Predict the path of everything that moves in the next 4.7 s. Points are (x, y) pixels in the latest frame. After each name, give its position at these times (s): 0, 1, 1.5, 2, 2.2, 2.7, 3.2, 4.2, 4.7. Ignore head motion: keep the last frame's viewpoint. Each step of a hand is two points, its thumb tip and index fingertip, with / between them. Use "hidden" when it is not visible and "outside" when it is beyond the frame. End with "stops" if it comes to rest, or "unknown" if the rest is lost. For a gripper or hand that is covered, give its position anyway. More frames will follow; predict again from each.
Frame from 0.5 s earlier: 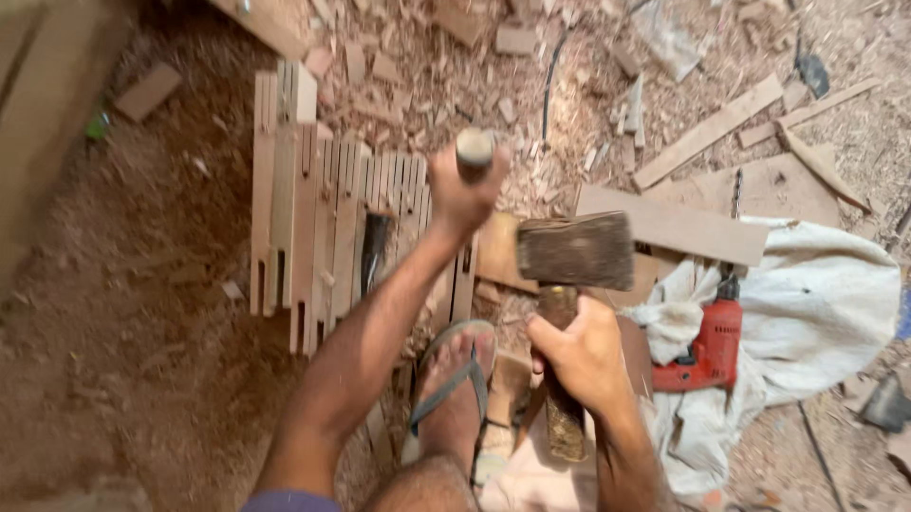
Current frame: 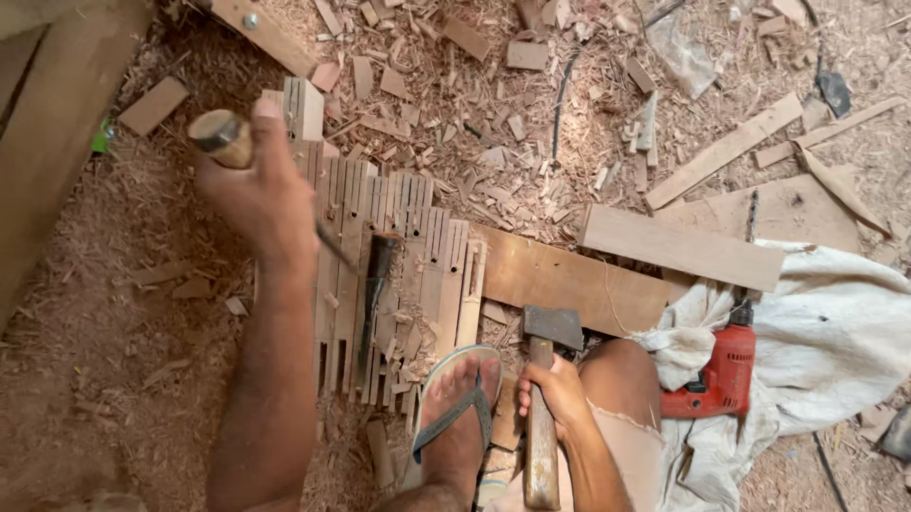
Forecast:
square-headed hammer with wooden handle: (544, 384) (545, 372) (546, 371) (561, 364) (619, 337) (569, 294) (565, 229) (570, 135) (586, 121)
wide chisel with wooden handle: (278, 199) (301, 220) stops
narrow chisel with dark shank: (376, 284) (423, 232) (467, 232) (489, 242) (486, 247) (491, 240) (495, 232) (485, 186) (484, 191)
left hand: (264, 112)/(252, 127) (466, 213)/(454, 226) (516, 194)/(506, 221) (528, 201)/(516, 228) (520, 211)/(510, 235) (534, 235)/(532, 226) (532, 175)/(529, 164) (520, 115)/(514, 139) (516, 142)/(507, 148)
right hand: (524, 370)/(529, 367) (524, 360)/(531, 358) (524, 358)/(532, 356) (541, 355)/(546, 348) (587, 348)/(597, 348) (544, 310)/(571, 306) (539, 240)/(554, 221) (544, 149)/(555, 146) (555, 133)/(569, 137)

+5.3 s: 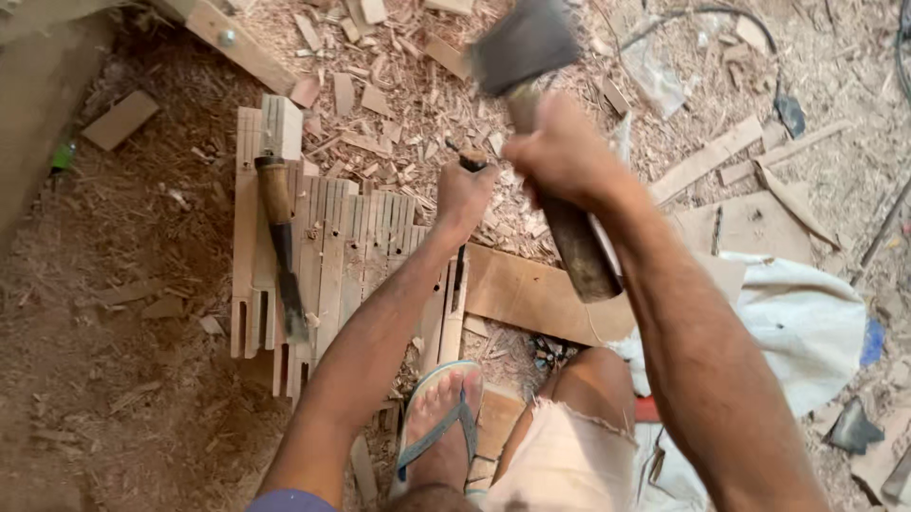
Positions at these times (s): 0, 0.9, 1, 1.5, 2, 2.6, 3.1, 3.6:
square-headed hammer with wooden handle: (545, 149) (529, 413) (524, 398) (525, 411) (619, 155) (531, 166) (518, 179) (573, 133)
narrow chisel with dark shank: (464, 225) (462, 229) (449, 235) (441, 262) (465, 220) stops
left hand: (508, 166)/(496, 190) (496, 191)/(489, 217) (489, 195)/(483, 218) (480, 224)/(473, 246) (496, 156)/(495, 175) (493, 170)/(496, 182) (497, 174)/(495, 187) (497, 172)/(491, 189)
right hand: (504, 168)/(513, 166) (506, 413)/(508, 404) (505, 404)/(509, 397) (502, 403)/(511, 397) (571, 190)/(584, 192) (501, 160)/(513, 157) (511, 174)/(519, 176) (528, 156)/(536, 151)

